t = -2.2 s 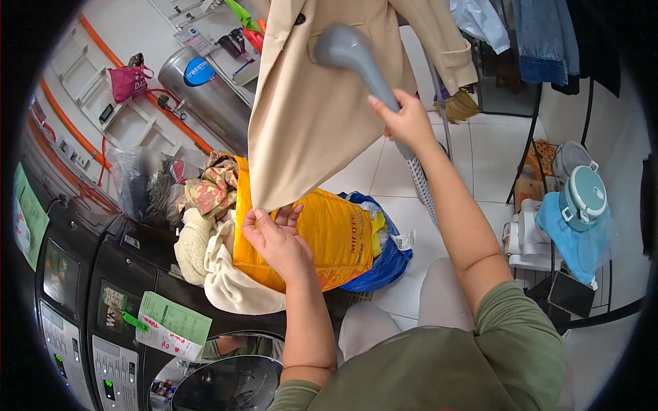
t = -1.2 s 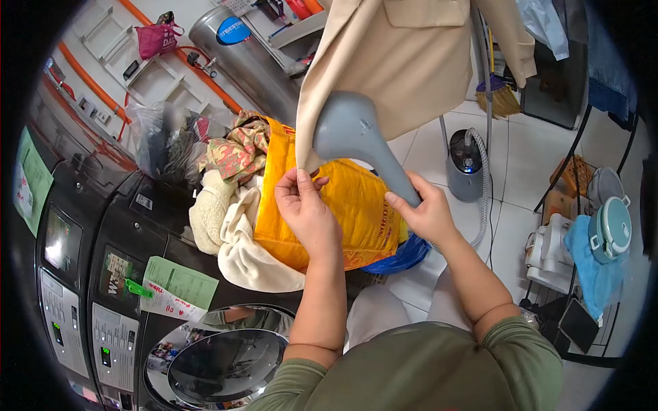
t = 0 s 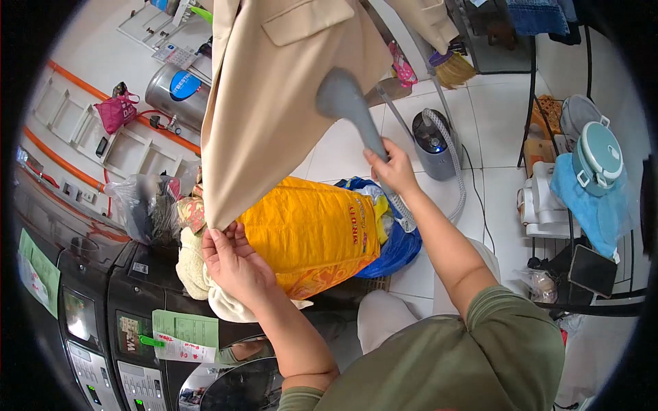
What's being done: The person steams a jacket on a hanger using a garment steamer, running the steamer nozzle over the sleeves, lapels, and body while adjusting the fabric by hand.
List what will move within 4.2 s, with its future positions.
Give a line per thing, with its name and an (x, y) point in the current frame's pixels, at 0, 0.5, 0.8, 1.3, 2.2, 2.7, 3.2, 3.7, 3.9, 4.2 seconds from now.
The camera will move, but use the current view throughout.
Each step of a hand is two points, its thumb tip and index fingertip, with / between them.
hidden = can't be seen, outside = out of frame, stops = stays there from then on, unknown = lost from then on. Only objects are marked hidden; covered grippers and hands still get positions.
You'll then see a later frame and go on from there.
grey garment steamer nozzle: (353, 108) (349, 71) (349, 45) (343, 27) (362, 113) (364, 116) (288, 172) (343, 78) (399, 94) (452, 84)
beige jacket: (288, 77) (280, 78) (280, 78) (272, 76) (287, 72) (275, 80) (278, 77) (281, 72) (326, 30) (326, 30)
left hand: (210, 232)/(213, 226) (204, 238)/(207, 232) (204, 237)/(206, 231) (203, 238)/(204, 231) (201, 237)/(203, 231) (196, 239)/(199, 232) (203, 239)/(205, 233) (242, 222)/(241, 217) (275, 154)/(263, 151) (273, 55)/(264, 54)
right hand: (365, 152)/(366, 148) (362, 113)/(367, 112) (358, 82)/(365, 84) (354, 63)/(364, 66) (375, 150)/(377, 145) (383, 162)/(384, 154) (328, 204)/(332, 177) (368, 128)/(378, 119) (411, 141)/(421, 131) (454, 133)/(463, 126)

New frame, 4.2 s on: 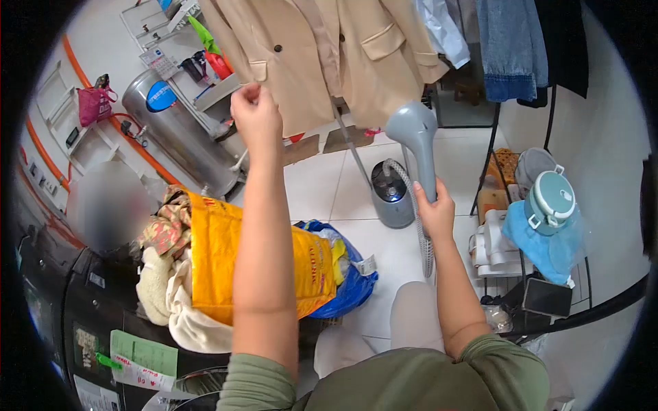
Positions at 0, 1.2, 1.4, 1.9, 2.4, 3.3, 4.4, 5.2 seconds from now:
grey garment steamer nozzle: (419, 141) (428, 79) (374, 64) (353, 61) (355, 56) (338, 23) (268, 28) outside
beige jacket: (329, 51) (321, 35) (313, 39) (299, 45) (297, 47) (294, 39) (294, 42) (288, 42)
left hand: (266, 90)/(257, 87) (296, 48)/(299, 52) (266, 55)/(275, 55) (247, 61)/(258, 62) (244, 63)/(255, 64) (240, 62)/(250, 63) (245, 67)/(257, 75) (245, 65)/(257, 77)
right hand: (416, 185)/(425, 179) (424, 122)/(436, 116) (382, 101)/(396, 95) (357, 90)/(372, 84) (353, 84)/(367, 79) (341, 51)/(357, 43) (283, 44)/(295, 32) (287, 1)/outside

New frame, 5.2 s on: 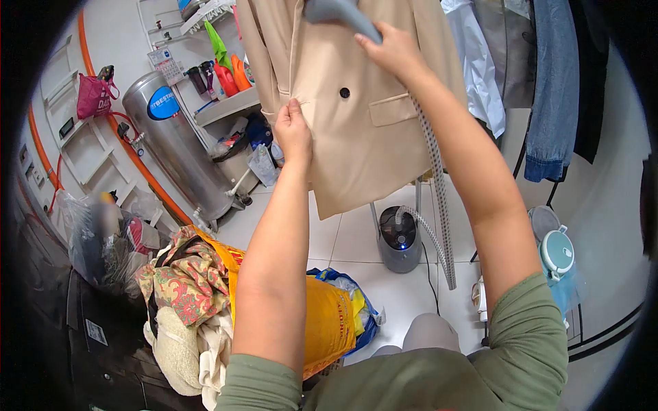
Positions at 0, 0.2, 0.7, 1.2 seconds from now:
grey garment steamer nozzle: (347, 13) (364, 1) (338, 51) (346, 69)
right hand: (358, 37)/(371, 32) (364, 12)/(375, 8) (360, 73)/(370, 61) (368, 94)/(375, 79)

